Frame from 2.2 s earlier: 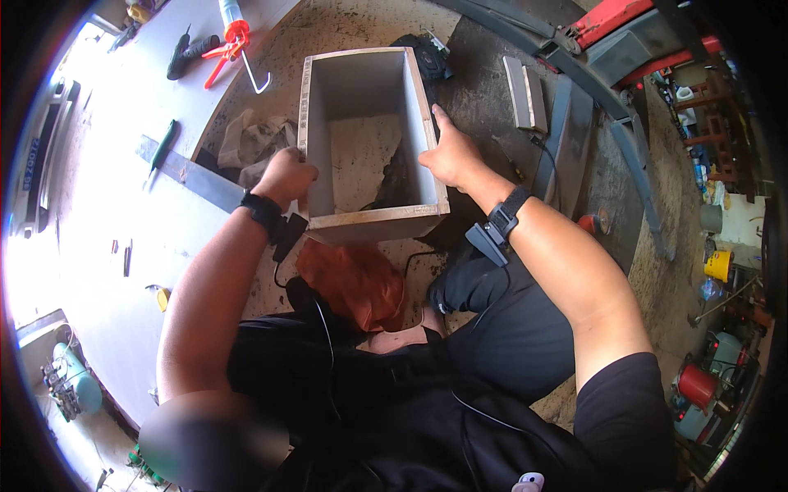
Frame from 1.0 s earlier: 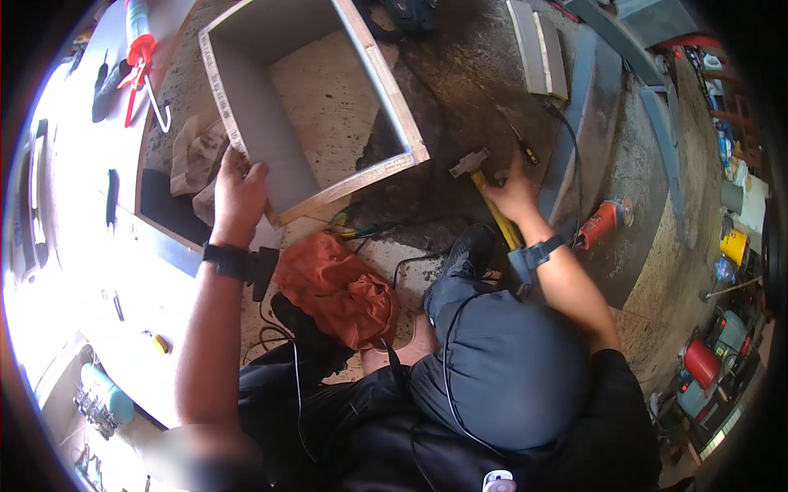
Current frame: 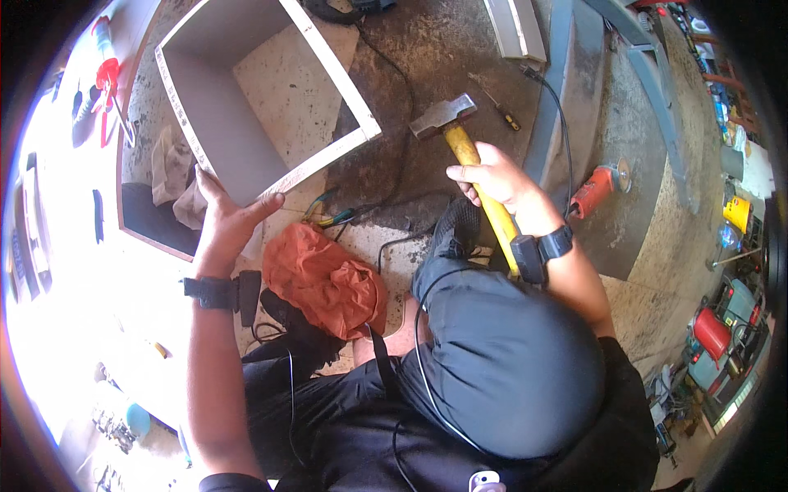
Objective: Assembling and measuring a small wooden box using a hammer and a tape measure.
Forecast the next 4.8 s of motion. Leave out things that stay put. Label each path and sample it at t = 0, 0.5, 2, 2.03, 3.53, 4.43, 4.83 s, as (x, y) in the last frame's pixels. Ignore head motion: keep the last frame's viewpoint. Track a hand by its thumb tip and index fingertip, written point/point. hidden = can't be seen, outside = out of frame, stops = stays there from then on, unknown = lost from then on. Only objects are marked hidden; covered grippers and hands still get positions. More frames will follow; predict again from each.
grey open wooden box: (265, 98) (266, 100) (267, 100) (268, 101) (271, 113) stops
yellow-handled hammer: (469, 160) (453, 162) (462, 158) (466, 155) (497, 157) (470, 215) (470, 215)
left hand: (280, 195)/(202, 164) (279, 192)/(227, 160) (287, 189)/(243, 164) (287, 188)/(240, 164) (200, 201)/(216, 193) (224, 180)/(246, 182) (221, 182)/(248, 186)
right hand: (453, 178)/(456, 168) (431, 176)/(445, 168) (438, 167)/(432, 148) (442, 164)/(434, 145) (478, 158)/(486, 159) (411, 177)/(373, 114) (418, 191)/(385, 158)

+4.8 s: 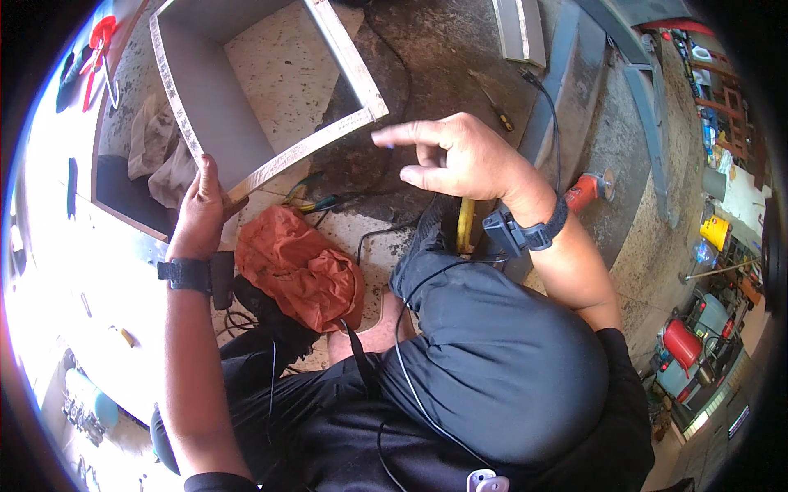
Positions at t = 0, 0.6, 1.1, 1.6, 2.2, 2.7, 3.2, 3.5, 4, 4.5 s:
grey open wooden box: (265, 86) (264, 86) (263, 88) (264, 87) (264, 85) (263, 88) (309, 66) (314, 47) (273, 83) (246, 84)
left hand: (203, 154)/(229, 163) (203, 150)/(228, 163) (203, 151)/(229, 167) (206, 151)/(229, 165) (218, 154)/(226, 159) (220, 156)/(228, 162) (243, 186)/(247, 173) (284, 129)/(296, 131) (249, 153)/(262, 151) (296, 260)/(287, 243)
right hand: (414, 177)/(382, 140) (385, 175)/(370, 107) (397, 164)/(367, 113) (407, 156)/(397, 89) (379, 192)/(397, 97) (401, 193)/(382, 131) (389, 123)/outside (373, 124)/(363, 9) (321, 154)/(272, 95) (422, 133)/(438, 64)

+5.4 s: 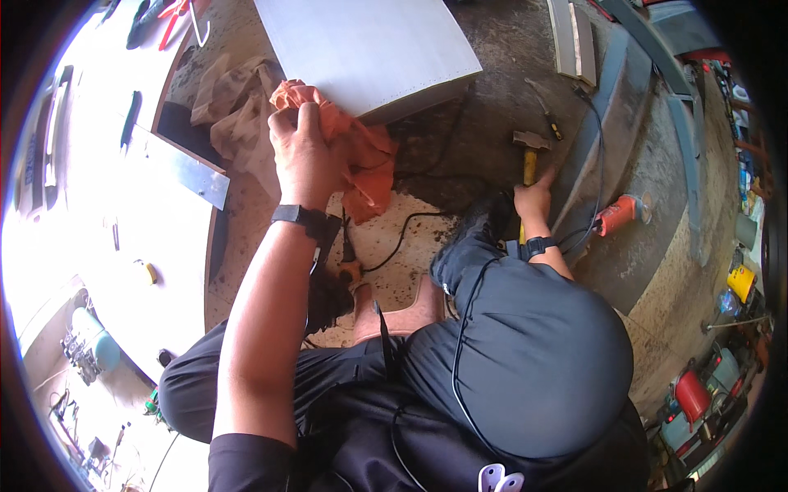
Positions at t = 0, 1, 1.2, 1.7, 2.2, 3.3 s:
yellow-handled hammer: (529, 172) (392, 146) (387, 146) (387, 142) (379, 152) (364, 151)
orange cloth: (347, 145) (329, 179) (333, 180) (322, 181) (319, 188) (311, 187)
left hand: (333, 138)/(314, 108) (342, 100)/(329, 88) (344, 95)/(338, 85) (344, 97)/(351, 95) (340, 98)/(351, 98) (329, 107)/(337, 105)
right hand: (519, 187)/(555, 166) (382, 139)/(421, 113) (378, 140)/(414, 117) (373, 141)/(406, 116) (364, 150)/(404, 117) (353, 146)/(396, 115)

